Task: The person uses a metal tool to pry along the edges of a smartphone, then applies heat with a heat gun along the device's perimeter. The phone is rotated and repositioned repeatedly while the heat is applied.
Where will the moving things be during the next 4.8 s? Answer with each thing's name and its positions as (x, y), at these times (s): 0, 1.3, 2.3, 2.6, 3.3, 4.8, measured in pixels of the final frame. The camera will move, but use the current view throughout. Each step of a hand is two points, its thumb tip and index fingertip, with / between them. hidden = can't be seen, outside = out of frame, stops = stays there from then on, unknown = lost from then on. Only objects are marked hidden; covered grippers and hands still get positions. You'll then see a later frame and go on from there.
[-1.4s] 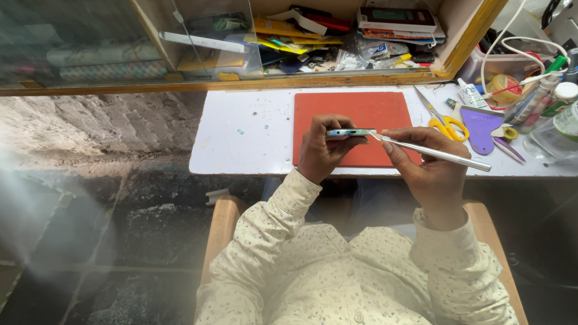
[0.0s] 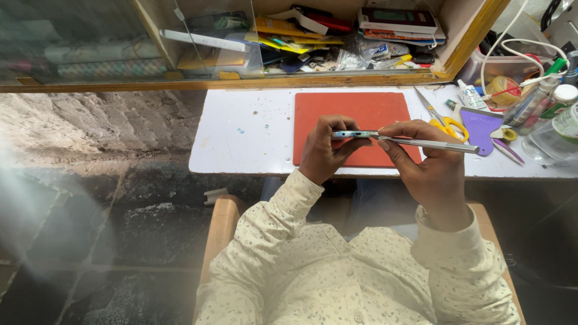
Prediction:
smartphone with patterned skin: (355, 135) (334, 125) (336, 129) (327, 122) (357, 116) (353, 114)
silver craft knife: (426, 144) (444, 154) (449, 162) (452, 164) (388, 134) (390, 144)
left hand: (368, 142)/(341, 126) (342, 130)/(364, 118) (336, 133)/(335, 117) (311, 124)/(311, 112) (349, 157)/(355, 145) (374, 106)/(357, 91)
right hand: (380, 143)/(385, 131) (407, 142)/(412, 133) (410, 150)/(417, 145) (423, 143)/(423, 137) (357, 124)/(371, 104) (357, 131)/(366, 118)

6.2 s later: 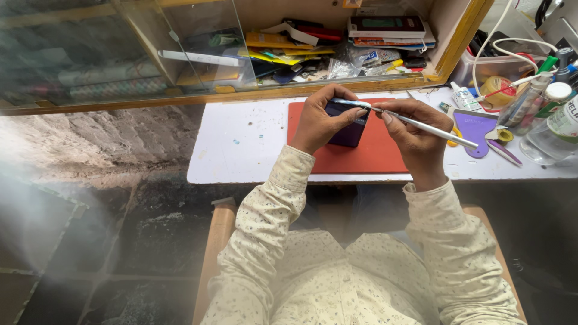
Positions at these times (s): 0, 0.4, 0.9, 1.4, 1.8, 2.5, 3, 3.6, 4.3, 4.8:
silver craft knife: (424, 127) (426, 124) (437, 127) (392, 148) (391, 144) (387, 141) (387, 139) (379, 121) (380, 122) (403, 127)
left hand: (362, 113)/(354, 101) (363, 113)/(354, 101) (359, 112)/(352, 102) (344, 101)/(336, 94) (350, 97)/(342, 91) (359, 93)/(350, 88) (350, 81)/(349, 91) (345, 77)/(351, 89) (346, 80)/(354, 90) (342, 82)/(349, 93)
right hand: (383, 114)/(384, 104) (383, 112)/(382, 105) (417, 105)/(398, 113) (378, 136)/(369, 130) (376, 136)/(369, 133) (376, 135)/(370, 138) (376, 134)/(370, 137) (350, 128)/(371, 113) (346, 128)/(371, 111) (378, 117)/(387, 114)

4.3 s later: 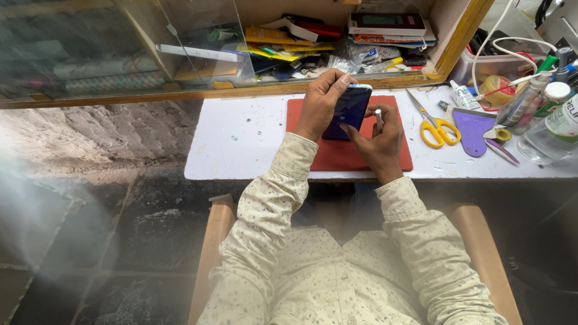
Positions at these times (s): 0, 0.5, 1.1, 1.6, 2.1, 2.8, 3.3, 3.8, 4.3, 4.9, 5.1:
silver craft knife: (379, 120) (402, 125) (415, 135) (429, 136) (434, 138) (428, 132) (427, 129) (425, 132) (422, 134) (424, 127) (424, 126)
left hand: (346, 77)/(353, 87) (341, 79)/(348, 90) (340, 93)/(347, 100) (363, 111)/(357, 103) (363, 114)/(356, 105) (362, 116)/(355, 106) (363, 116)/(355, 104) (361, 113)/(354, 104) (360, 112)/(351, 103) (357, 113)/(353, 99) (366, 113)/(355, 101)
right hand: (344, 126)/(370, 109) (377, 115)/(386, 112) (432, 121)/(400, 124) (400, 122)/(401, 113) (394, 120)/(396, 115) (385, 121)/(386, 111) (385, 120)/(386, 111) (382, 116)/(387, 112) (382, 115)/(389, 112) (387, 113)/(394, 108) (389, 112)/(395, 109)

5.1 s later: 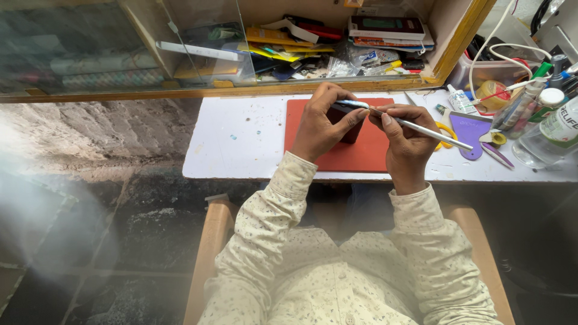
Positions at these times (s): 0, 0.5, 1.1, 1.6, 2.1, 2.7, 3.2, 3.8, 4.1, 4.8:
smartphone with patterned skin: (349, 117) (345, 123) (343, 125) (341, 129) (344, 129) (351, 130) (347, 130) (331, 130) (324, 129) (337, 129)
silver craft knife: (422, 129) (405, 133) (388, 141) (383, 145) (384, 145) (420, 103) (405, 112) hidden hidden hidden
left hand: (365, 115)/(354, 103) (363, 113)/(347, 103) (336, 122)/(327, 112) (313, 117)/(331, 121) (324, 120)/(334, 118) (330, 129)/(325, 124) (328, 131)/(320, 128) (314, 133)/(305, 127) (307, 132)/(303, 123) (316, 132)/(312, 124)
right hand: (387, 114)/(393, 111) (383, 115)/(377, 109) (367, 126)/(370, 120) (363, 129)/(365, 123) (364, 129)/(365, 122) (415, 111)/(428, 105) (405, 122)/(411, 120) (567, 111)/(554, 114) outside unknown

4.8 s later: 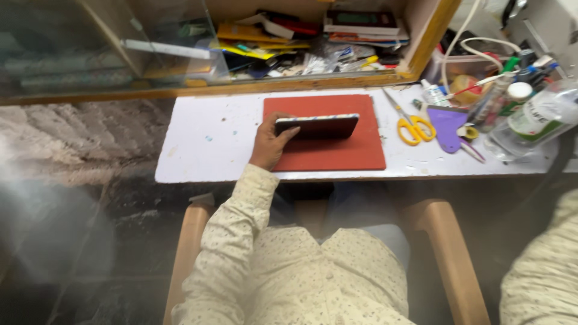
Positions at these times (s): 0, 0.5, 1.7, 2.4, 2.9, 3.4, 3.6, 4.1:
smartphone with patterned skin: (318, 126) (331, 123) (337, 123) (337, 123) (336, 122) stops
black heat gun with hose: (573, 117) (466, 146) (356, 174) (363, 172) (354, 171) (374, 169) (373, 169) (344, 168)
left hand: (297, 130)/(293, 122) (311, 129)/(309, 121) (311, 131)/(312, 121) (311, 129)/(311, 121) (308, 129)/(308, 120) (300, 123)/(297, 115) (299, 123)/(298, 114) (297, 128)/(278, 103)

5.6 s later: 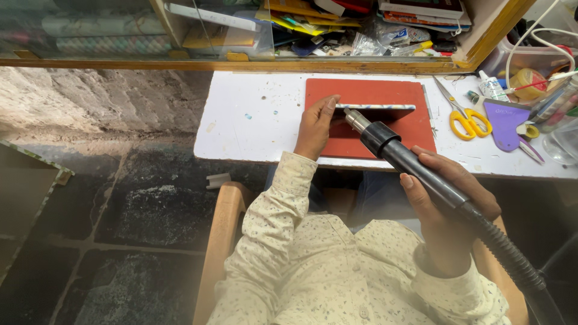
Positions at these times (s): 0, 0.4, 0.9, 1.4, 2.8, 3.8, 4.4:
smartphone with patterned skin: (374, 110) (371, 117) (367, 112) (366, 111) (363, 99) (361, 108) (360, 108)
black heat gun with hose: (406, 161) (410, 161) (421, 172) (399, 169) (447, 165) (402, 164) (399, 163)
left hand: (332, 101)/(340, 97) (325, 100)/(333, 94) (343, 121)/(338, 103) (340, 119)/(337, 107) (357, 93)/(328, 102) (338, 114)/(326, 96) (337, 116)/(320, 82)
right hand: (408, 176)/(423, 155) (407, 175)/(423, 155) (420, 188)/(437, 171) (401, 185)/(417, 167) (445, 179)/(462, 168) (401, 178)/(417, 161) (397, 178)/(414, 159)

